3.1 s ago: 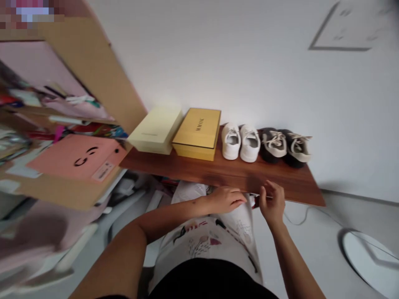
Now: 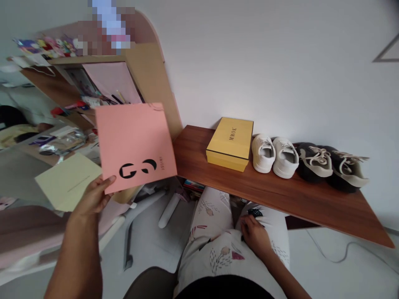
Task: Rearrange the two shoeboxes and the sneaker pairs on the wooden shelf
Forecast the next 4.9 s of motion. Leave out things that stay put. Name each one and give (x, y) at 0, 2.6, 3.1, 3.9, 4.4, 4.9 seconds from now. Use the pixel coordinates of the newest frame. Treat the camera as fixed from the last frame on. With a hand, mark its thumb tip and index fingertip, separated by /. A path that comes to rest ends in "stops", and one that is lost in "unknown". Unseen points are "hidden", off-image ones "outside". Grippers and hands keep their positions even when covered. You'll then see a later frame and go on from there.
cream shoebox: (70, 181) (176, 130) (189, 133) (195, 119) (197, 136) (196, 136)
yellow shoebox: (230, 143) (230, 143) (230, 143) (248, 121) (239, 145) (234, 143)
pink shoebox: (135, 145) (125, 154) stops
left hand: (117, 180)/(113, 173) (158, 143)/(160, 139) (175, 141)/(174, 143) (193, 152)/(193, 150) (194, 159)/(195, 160) (196, 160)/(194, 159)
right hand: (244, 225)/(239, 223) (243, 224)/(238, 219) (239, 191)/(239, 191) (223, 145)/(227, 141) (219, 164)/(216, 161) (217, 166)/(213, 164)

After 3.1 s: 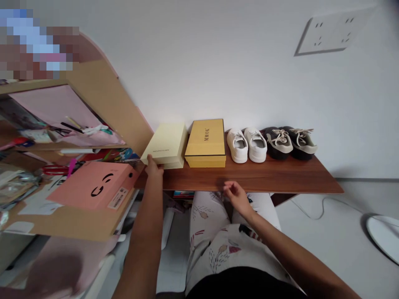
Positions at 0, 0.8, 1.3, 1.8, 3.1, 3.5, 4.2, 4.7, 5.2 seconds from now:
cream shoebox: (166, 145) (167, 130) (174, 145) (173, 145) (169, 145) stops
yellow shoebox: (206, 143) (216, 121) (215, 144) (211, 143) stops
black sneaker with beige laces: (300, 143) (300, 143) (300, 143) (300, 143) (300, 143) (300, 143) (300, 143) (303, 139) (309, 136)
left hand: (152, 156)/(152, 159) (173, 162)/(173, 161) (177, 168)/(178, 169) (179, 169)/(177, 169) (207, 163)/(190, 151) (249, 156)/(243, 145) (236, 156)/(227, 155) (267, 166)/(262, 154) (296, 157)/(297, 143)
right hand: (225, 187)/(226, 187) (199, 149)/(202, 144) (201, 167)/(198, 165) (200, 169)/(197, 169) (250, 176)/(248, 170) (254, 152)/(264, 144) (272, 164)/(268, 167) (301, 146)/(314, 140) (325, 147)/(325, 150)

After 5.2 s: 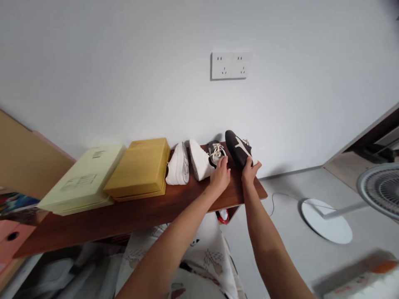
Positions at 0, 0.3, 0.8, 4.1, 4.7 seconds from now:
cream shoebox: (84, 179) (84, 179) (84, 179) (66, 182) (71, 181)
black sneaker with beige laces: (217, 154) (215, 150) (220, 152) (193, 164) (193, 164)
black sneaker with beige laces: (238, 149) (236, 153) (236, 150) (205, 164) (205, 164)
left hand: (229, 172)/(228, 158) (222, 158)/(220, 157) (225, 165)/(217, 154) (23, 195)/(11, 192) unknown
right hand: (250, 159)/(253, 160) (251, 160)/(252, 157) (249, 161)/(251, 158) (42, 199)/(84, 182) (66, 190)/(97, 176)

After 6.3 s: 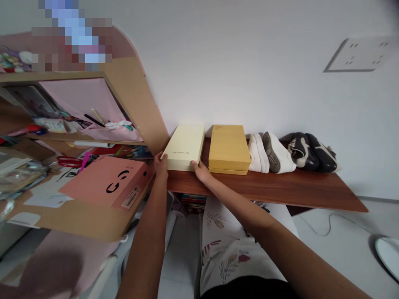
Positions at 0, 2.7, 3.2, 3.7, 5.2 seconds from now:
left hand: (165, 156)/(162, 155) (212, 174)/(215, 172) (207, 167)/(208, 164) unknown
right hand: (192, 162)/(193, 161) (258, 160)/(257, 152) (251, 162)/(247, 155) (245, 166)/(240, 159) (280, 165)/(282, 165)

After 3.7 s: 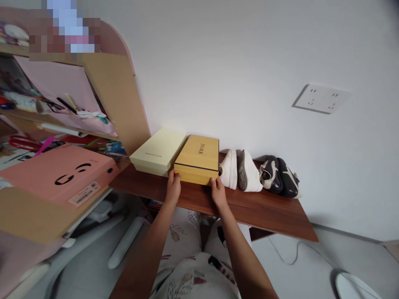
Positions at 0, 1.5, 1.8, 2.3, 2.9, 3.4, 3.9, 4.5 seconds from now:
right hand: (213, 179)/(211, 172) (248, 184)/(252, 185) (248, 182)/(253, 181) (244, 184)/(246, 178) (240, 183)/(243, 176) (293, 189)/(302, 187) (289, 186)/(293, 185) (286, 190)/(287, 185)

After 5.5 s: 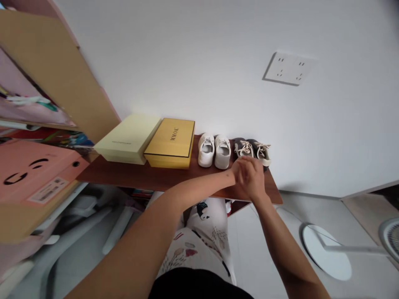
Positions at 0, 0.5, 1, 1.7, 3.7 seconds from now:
yellow shoebox: (171, 143) (171, 143) (175, 143) (181, 144) (174, 143)
right hand: (240, 170)/(237, 163) (189, 184)/(192, 184) unknown

